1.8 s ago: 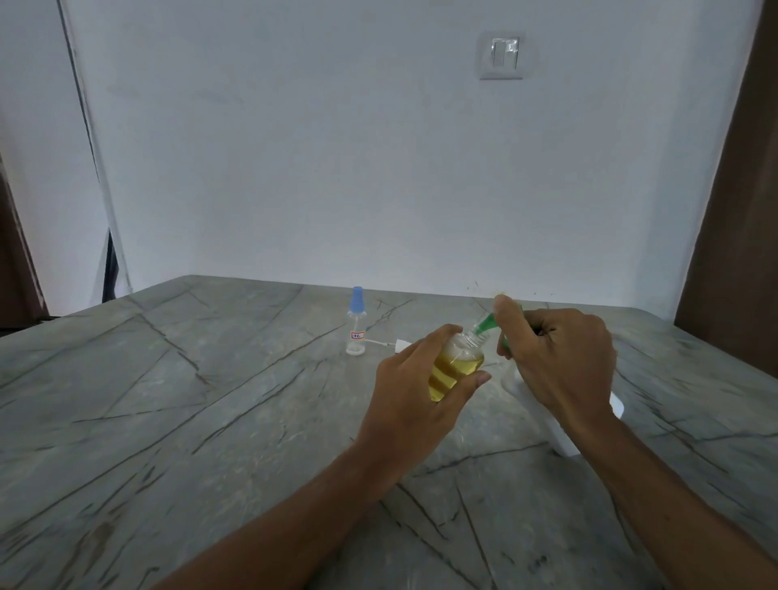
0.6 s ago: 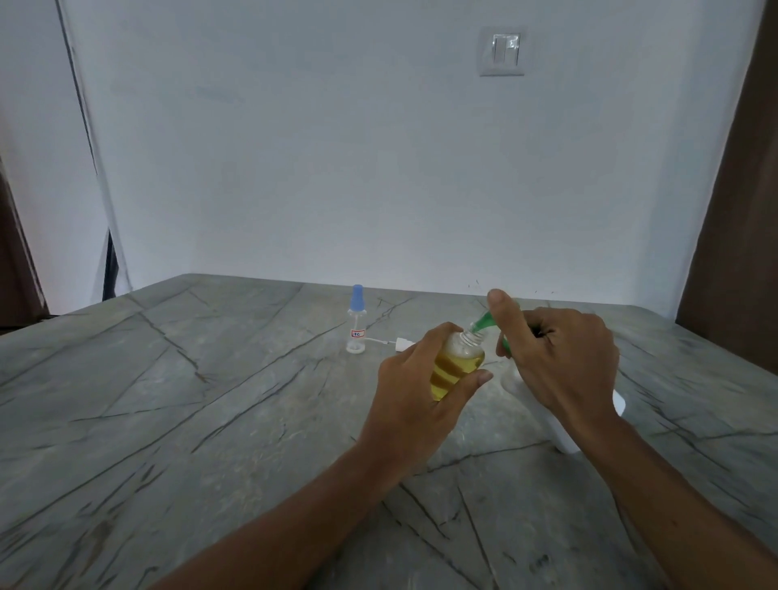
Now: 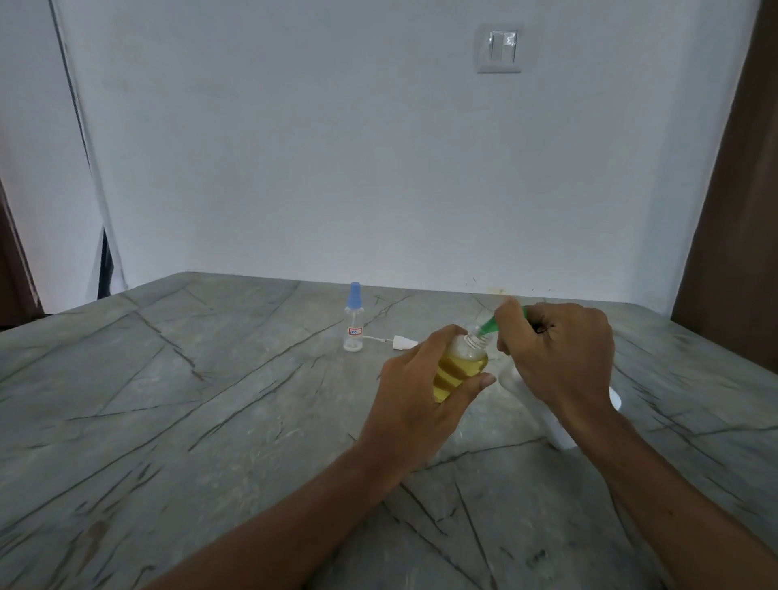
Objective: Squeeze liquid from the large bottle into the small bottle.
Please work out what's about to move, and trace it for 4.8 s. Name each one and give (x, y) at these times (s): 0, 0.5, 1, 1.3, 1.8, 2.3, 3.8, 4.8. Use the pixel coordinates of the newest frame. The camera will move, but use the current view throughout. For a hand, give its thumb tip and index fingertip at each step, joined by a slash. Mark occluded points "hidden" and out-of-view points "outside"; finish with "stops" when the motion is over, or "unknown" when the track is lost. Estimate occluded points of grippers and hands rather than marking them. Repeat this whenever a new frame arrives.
right hand: (516, 296)/(507, 342) (505, 288)/(513, 354) (516, 295)/(509, 344) (501, 289)/(503, 348) (508, 290)/(508, 345) (504, 288)/(499, 348) (511, 295)/(509, 343) (510, 294)/(502, 337)

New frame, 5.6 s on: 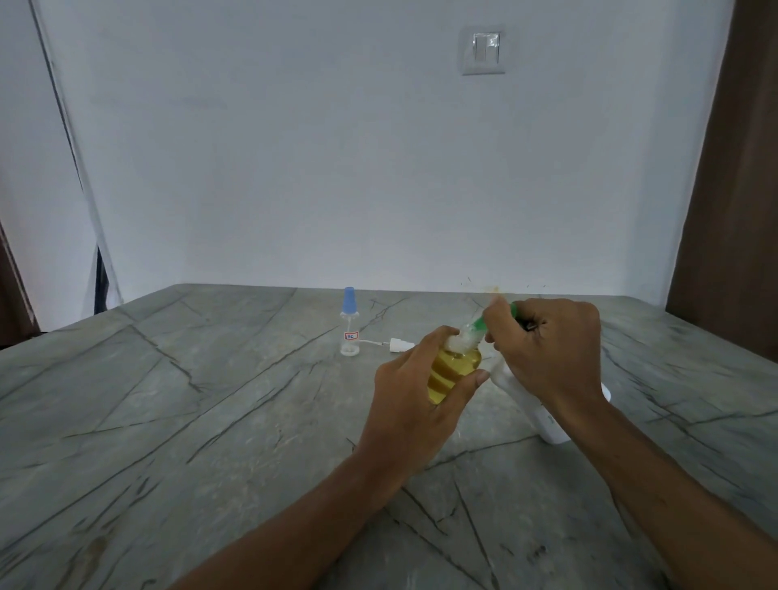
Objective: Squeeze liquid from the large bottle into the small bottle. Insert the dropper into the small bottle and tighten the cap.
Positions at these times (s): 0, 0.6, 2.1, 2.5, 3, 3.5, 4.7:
large white Dettol pump bottle: (540, 404) (544, 403) (558, 380) (552, 384) (533, 359) (525, 318) (509, 317)
small bottle of yellow liquid: (452, 367) (452, 366) (465, 336) (424, 338) (393, 357) stops
left hand: (490, 368)/(463, 328) (490, 365)/(460, 324) (494, 337)/(471, 312) (445, 331)/(426, 307) (413, 346)/(391, 324) stops
right hand: (501, 294)/(497, 337) (500, 285)/(497, 334) (560, 277)/(508, 320) (542, 336)/(526, 321) (516, 368)/(532, 324) (514, 326)/(539, 300) (396, 350)/(396, 350)

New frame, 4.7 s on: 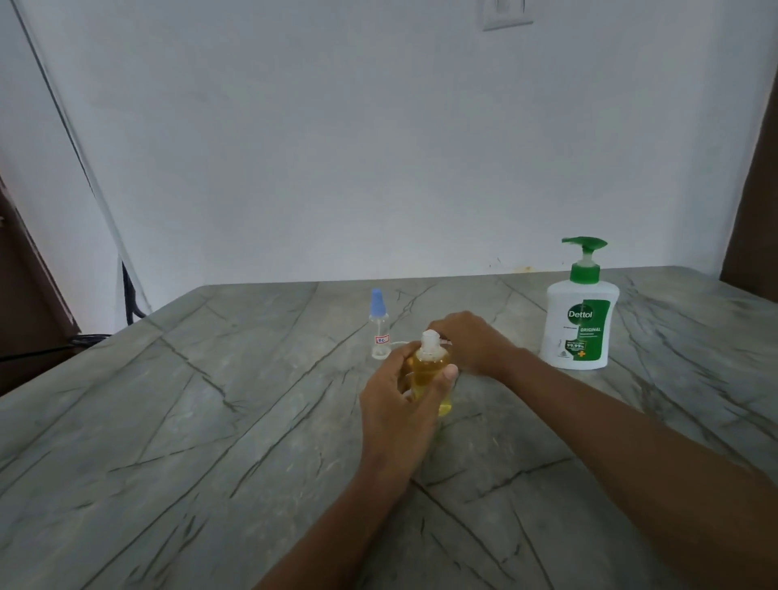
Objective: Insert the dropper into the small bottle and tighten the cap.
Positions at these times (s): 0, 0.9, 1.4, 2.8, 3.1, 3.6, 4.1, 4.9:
small bottle of yellow liquid: (432, 375) (444, 382) (449, 383) (452, 387) (453, 386) (451, 386) (452, 387) (452, 338)
white dropper cap with tube: hidden (523, 270) (463, 311) (453, 348) (451, 339) (450, 339) (451, 341) (450, 294)
left hand: (453, 365)/(427, 337) (470, 376)/(440, 345) (477, 378)/(445, 346) (476, 377)/(446, 348) (477, 375)/(447, 348) (478, 376)/(448, 349) (474, 378)/(448, 349) (472, 327)/(448, 311)
right hand: (430, 350)/(431, 351) (515, 286)/(506, 269) (464, 324)/(443, 308) (421, 349)/(474, 334) (450, 347)/(433, 335) (444, 357)/(432, 338) (450, 344)/(440, 339) (564, 333)/(562, 337)

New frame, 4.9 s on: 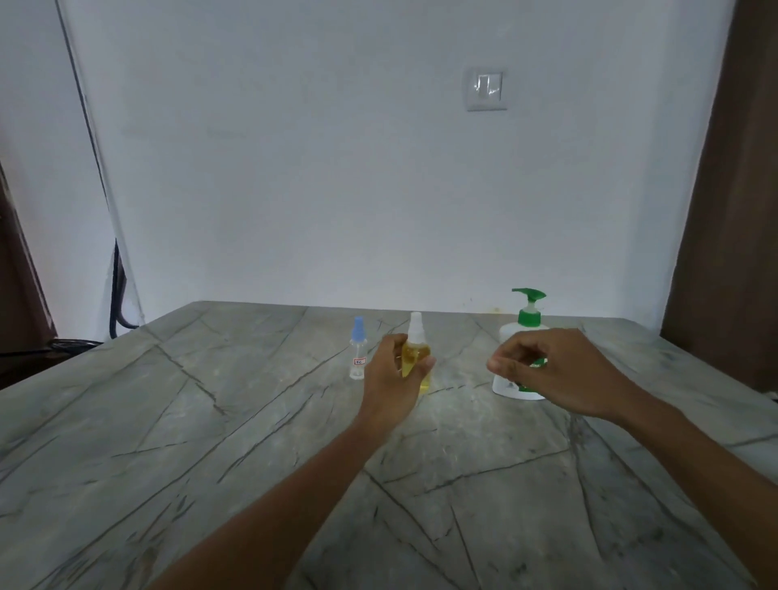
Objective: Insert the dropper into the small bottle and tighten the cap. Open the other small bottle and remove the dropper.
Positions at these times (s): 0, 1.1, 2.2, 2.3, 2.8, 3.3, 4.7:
small clear bottle with red label: (357, 360) (357, 360) (357, 348) (367, 336) (437, 323) (449, 341) (446, 353)
blue dropper cap with tube: (359, 328) (359, 328) (354, 316) (366, 302) (446, 280) (461, 294) (459, 309)
left hand: (432, 356)/(414, 341) (428, 360)/(410, 340) (368, 342)/(353, 340) (377, 330)/(364, 327) (451, 330)/(430, 314) (470, 341)/(455, 326) (465, 353)/(451, 351)
right hand: (493, 363)/(495, 367) (503, 376)/(506, 377) (413, 363)/(418, 351) (414, 332)/(421, 322) (422, 296)/(455, 304) (471, 312)/(444, 295) (465, 336)/(440, 299)

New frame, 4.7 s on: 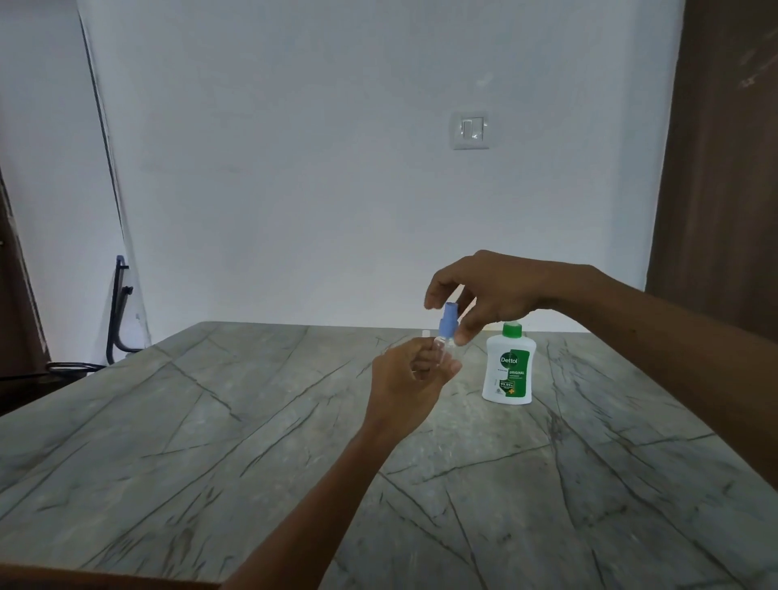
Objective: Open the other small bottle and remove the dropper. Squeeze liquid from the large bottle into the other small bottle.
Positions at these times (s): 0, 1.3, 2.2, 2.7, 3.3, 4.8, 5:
small clear bottle with red label: (439, 358) (423, 354) (353, 385) (352, 399) (360, 403) (408, 391) (405, 391)
blue dropper cap with tube: (449, 320) (440, 316) (402, 301) (384, 372) (384, 380) hidden (393, 375)
left hand: (454, 357)/(443, 356) (451, 357)/(437, 351) (373, 394)/(361, 378) (374, 406)/(360, 387) (378, 412)/(365, 392) (426, 402)/(413, 384) (421, 402)/(410, 383)
right hand: (454, 342)/(433, 312) (427, 340)/(423, 309) (396, 307)/(396, 293) (383, 377)/(384, 372) (387, 381)/(383, 376) (511, 306)/(509, 305) (514, 304)/(506, 309)

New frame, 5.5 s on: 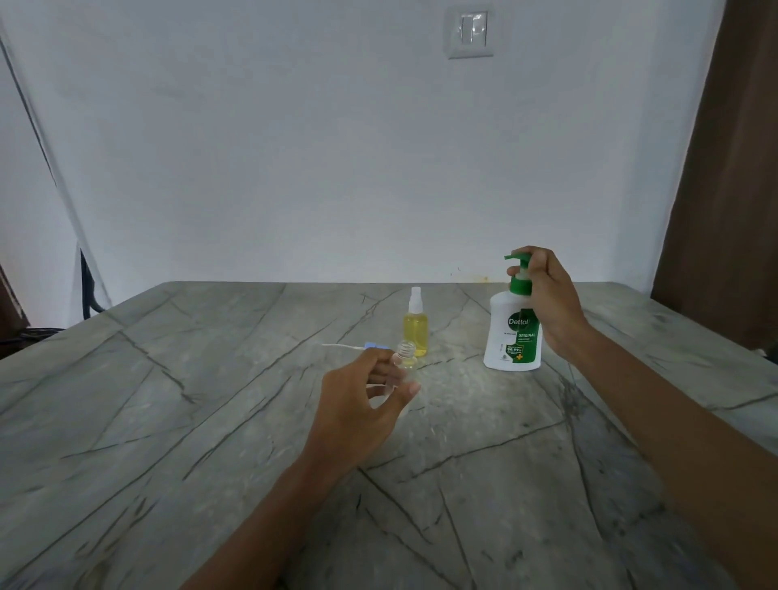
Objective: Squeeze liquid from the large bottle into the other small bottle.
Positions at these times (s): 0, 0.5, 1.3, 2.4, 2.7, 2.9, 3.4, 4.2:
large white Dettol pump bottle: (514, 325) (513, 335) (492, 394) (478, 402) stops
small clear bottle with red label: (396, 369) (395, 366) (376, 368) (367, 376) (369, 375) (367, 375) (367, 376) (370, 370)
left hand: (420, 379)/(402, 356) (417, 377)/(401, 356) (392, 378)/(378, 345) (386, 377)/(376, 342) (389, 379)/(379, 341) (385, 376)/(376, 340) stops
right hand: (539, 252)/(514, 255) (488, 320)/(505, 256) (445, 397)/(441, 299) (411, 407)/(399, 335) (410, 410)/(398, 333) (407, 413)/(389, 314) (408, 407)/(398, 330) (406, 414)/(392, 318)

